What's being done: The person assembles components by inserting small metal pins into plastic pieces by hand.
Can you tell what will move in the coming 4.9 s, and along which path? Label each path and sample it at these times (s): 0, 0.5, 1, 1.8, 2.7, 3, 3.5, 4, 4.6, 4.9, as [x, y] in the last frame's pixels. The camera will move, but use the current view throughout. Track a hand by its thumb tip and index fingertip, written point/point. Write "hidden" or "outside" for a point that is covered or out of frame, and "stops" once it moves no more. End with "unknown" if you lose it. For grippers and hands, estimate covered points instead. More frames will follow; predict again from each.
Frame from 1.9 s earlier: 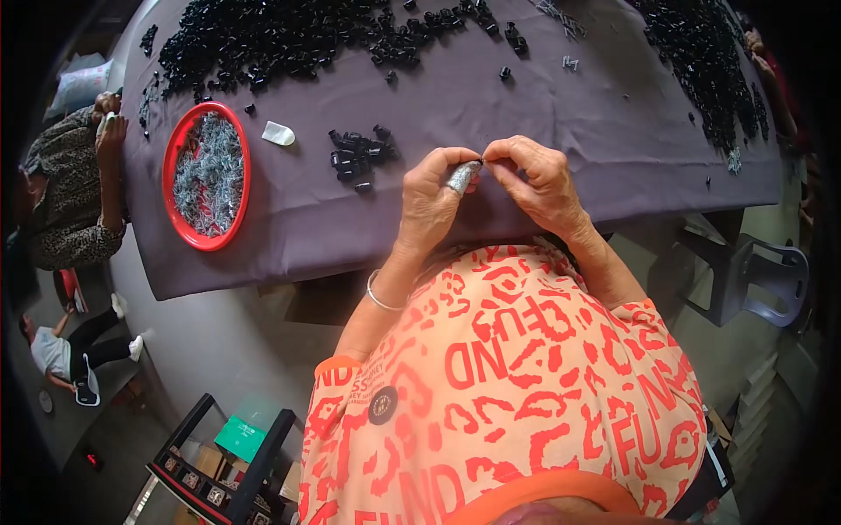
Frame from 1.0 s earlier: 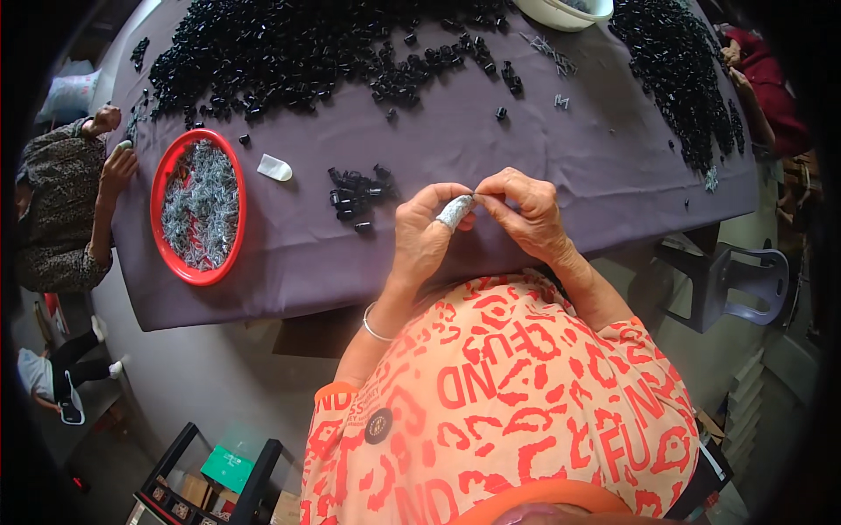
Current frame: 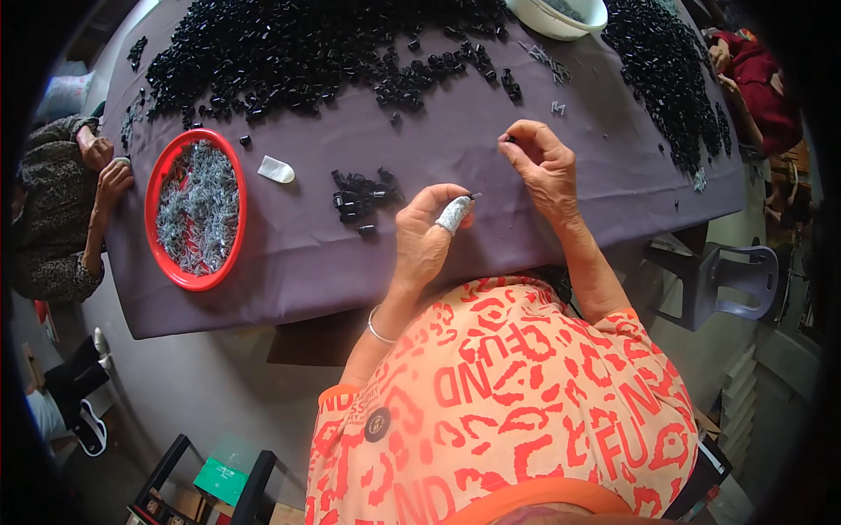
black plastic clip half: [506, 138] [507, 179] [505, 193] [489, 195] [481, 201] [488, 202] hidden hidden hidden hidden
left hand: [466, 203]/[465, 193] [461, 203]/[462, 192] [461, 203]/[460, 191] [466, 208]/[467, 197] [467, 208]/[471, 195] [467, 208]/[471, 196] [487, 199]/[478, 198] [485, 215]/[485, 199] [476, 218]/[468, 202] [488, 207]/[486, 203]
right hand: [504, 145]/[507, 133] [508, 184]/[505, 168] [514, 191]/[507, 181] [493, 199]/[493, 184] [486, 207]/[487, 197] [494, 206]/[494, 197] [493, 206]/[493, 191] [483, 215]/[481, 172] [444, 224]/[426, 183] [388, 130]/[375, 96]

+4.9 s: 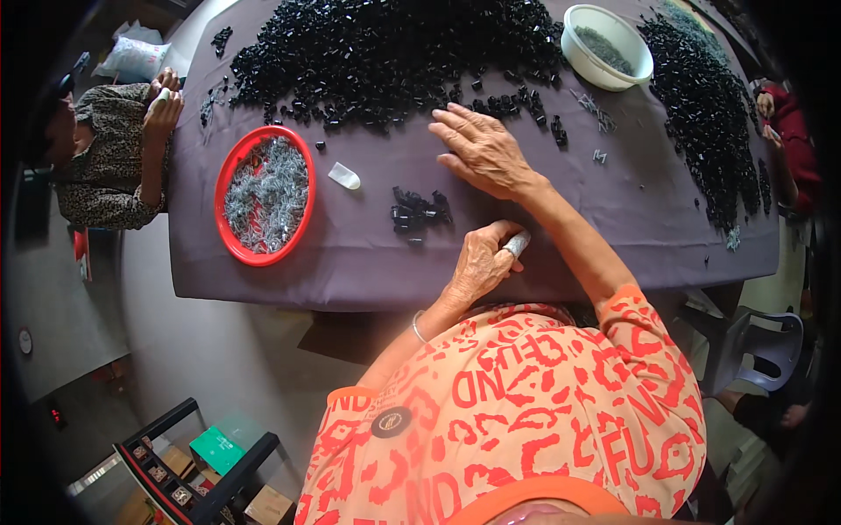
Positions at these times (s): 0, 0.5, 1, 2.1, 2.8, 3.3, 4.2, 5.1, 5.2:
black plastic clip half: hidden hidden [489, 188] [489, 188] [485, 186] [507, 207] [506, 230] hidden hidden
small metal spring pin: hidden hidden hidden hidden [569, 193] [535, 210] [513, 228] hidden hidden
left hand: [523, 238]/[523, 235] [494, 239]/[495, 230] [461, 240]/[455, 221] [448, 246]/[452, 235] [484, 194]/[478, 179] [503, 216]/[502, 204] [494, 234]/[502, 219] [503, 229]/[504, 223] [505, 227]/[506, 220]
right hand: [444, 157]/[436, 126] [536, 216]/[530, 194] [586, 168]/[584, 154] [584, 159]/[585, 152] [578, 195]/[579, 189] [543, 213]/[545, 208] [526, 230]/[524, 224] stops

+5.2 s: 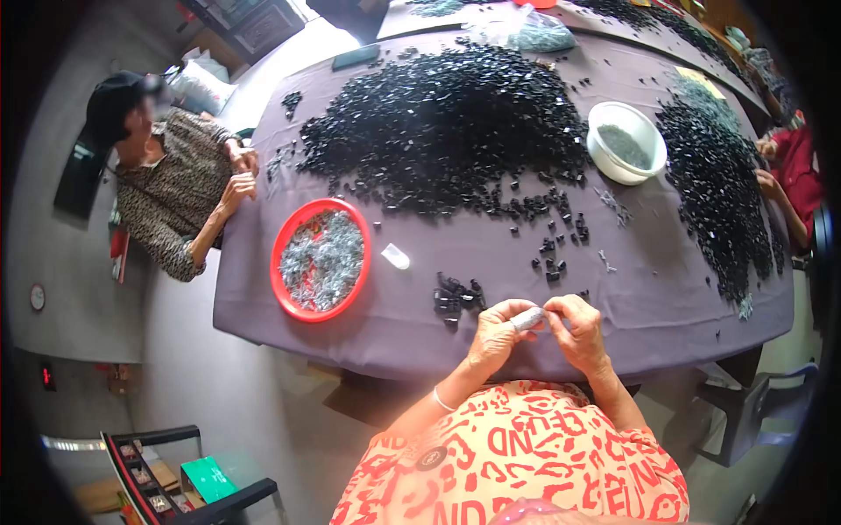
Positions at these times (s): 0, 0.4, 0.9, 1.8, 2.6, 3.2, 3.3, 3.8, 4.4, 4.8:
black plastic clip half: [561, 266] [561, 266] [561, 266] [561, 266] [561, 266] [561, 266] [563, 265] [577, 277] [562, 307] [563, 319]
left hand: [532, 314]/[534, 308] [530, 309]/[533, 304] [529, 314]/[531, 307] [523, 314]/[527, 308] [514, 314]/[520, 309] [483, 306]/[486, 298] [506, 310]/[510, 302] [522, 316]/[526, 311] [521, 314]/[525, 308] [531, 321]/[534, 313]
right hand: [550, 315]/[550, 309] [548, 313]/[547, 309] [546, 316]/[544, 311] [545, 316]/[543, 312] [577, 302]/[577, 296] [584, 273]/[584, 265] [568, 270]/[568, 258] [581, 282]/[578, 269] [566, 314]/[562, 298] [563, 327]/[566, 314]

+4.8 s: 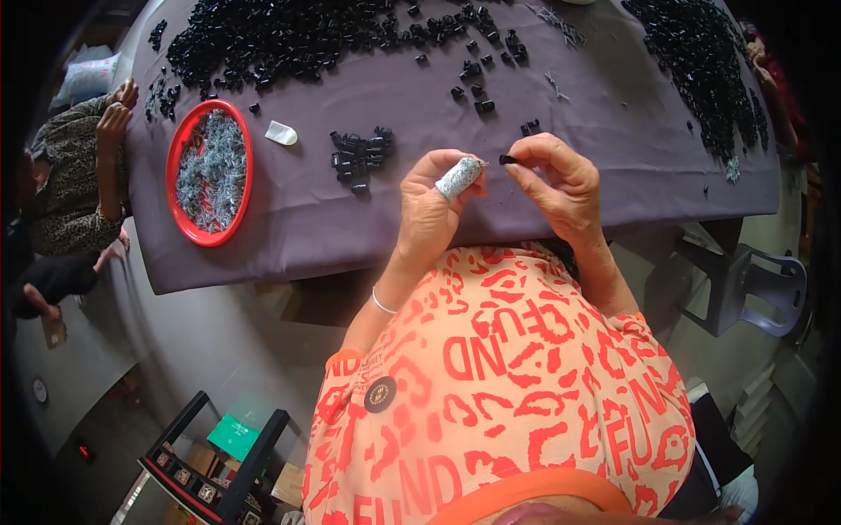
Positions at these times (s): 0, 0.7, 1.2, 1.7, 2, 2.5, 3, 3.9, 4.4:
black plastic clip half: [507, 160] [492, 165] [487, 162] [482, 157] [484, 156] [490, 162] hidden hidden hidden
left hand: [464, 168]/[467, 158] [468, 172]/[472, 159] [466, 171]/[469, 160] [466, 165]/[465, 152] [469, 167]/[469, 154] [474, 174]/[473, 160] [462, 170]/[464, 159] [487, 163]/[482, 168] [480, 183]/[475, 168]
right hand: [510, 172]/[511, 154] [500, 177]/[502, 162] [495, 172]/[494, 158] [490, 166]/[491, 154] [489, 166]/[491, 153] [497, 170]/[497, 157] [484, 170]/[479, 145] [496, 178]/[487, 154] [444, 196]/[432, 151]

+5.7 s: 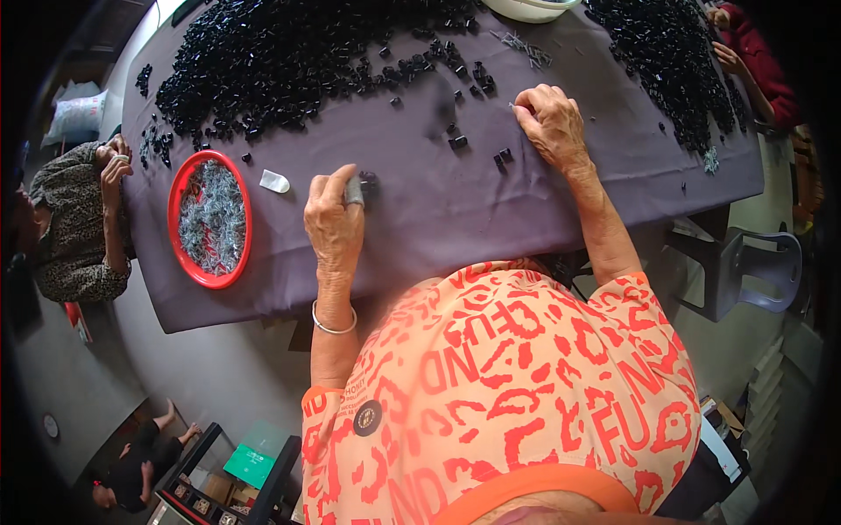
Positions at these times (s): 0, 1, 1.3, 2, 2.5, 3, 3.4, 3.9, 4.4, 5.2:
black plastic clip half: [459, 143] [465, 142] [485, 156] hidden hidden hidden [443, 191] [449, 201] [446, 202] hidden
small metal spring pin: hidden [513, 142] [514, 143] [522, 142] [465, 181] [457, 190] [456, 185] [457, 198] [460, 199] [450, 209]
left hand: [351, 188]/[350, 167] [457, 152]/[455, 140] [476, 166]/[478, 155] [485, 155]/[483, 146] [450, 185]/[457, 180] [447, 190]/[454, 187] [438, 197]/[442, 185] [440, 201]/[448, 195] [436, 203]/[446, 195] [443, 215]/[445, 201]
right hand: [520, 108]/[523, 107] [523, 145]/[521, 139] [523, 147]/[523, 142] [528, 149]/[533, 145] [475, 184]/[473, 180] [471, 191]/[468, 187] [465, 186]/[464, 183] [469, 201]/[466, 195] [469, 201]/[467, 196] [457, 209]/[459, 204]

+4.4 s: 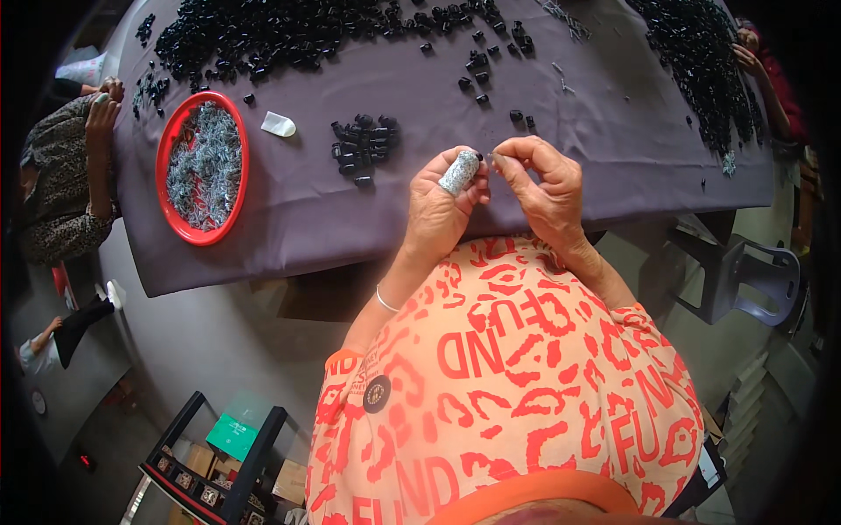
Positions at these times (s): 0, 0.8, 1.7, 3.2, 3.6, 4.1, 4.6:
black plastic clip half: [516, 117] [516, 117] [517, 131] [504, 145] [496, 153] [491, 155] [486, 153]
small metal spring pin: [490, 156] [476, 167] [479, 148] [482, 151] [485, 154] hidden hidden
right hand: [500, 160]/[499, 154] [484, 168]/[488, 163] [518, 137]/[515, 121] [508, 152]/[504, 140] [503, 159]/[501, 146] [499, 164]/[498, 147] [492, 162]/[489, 148]

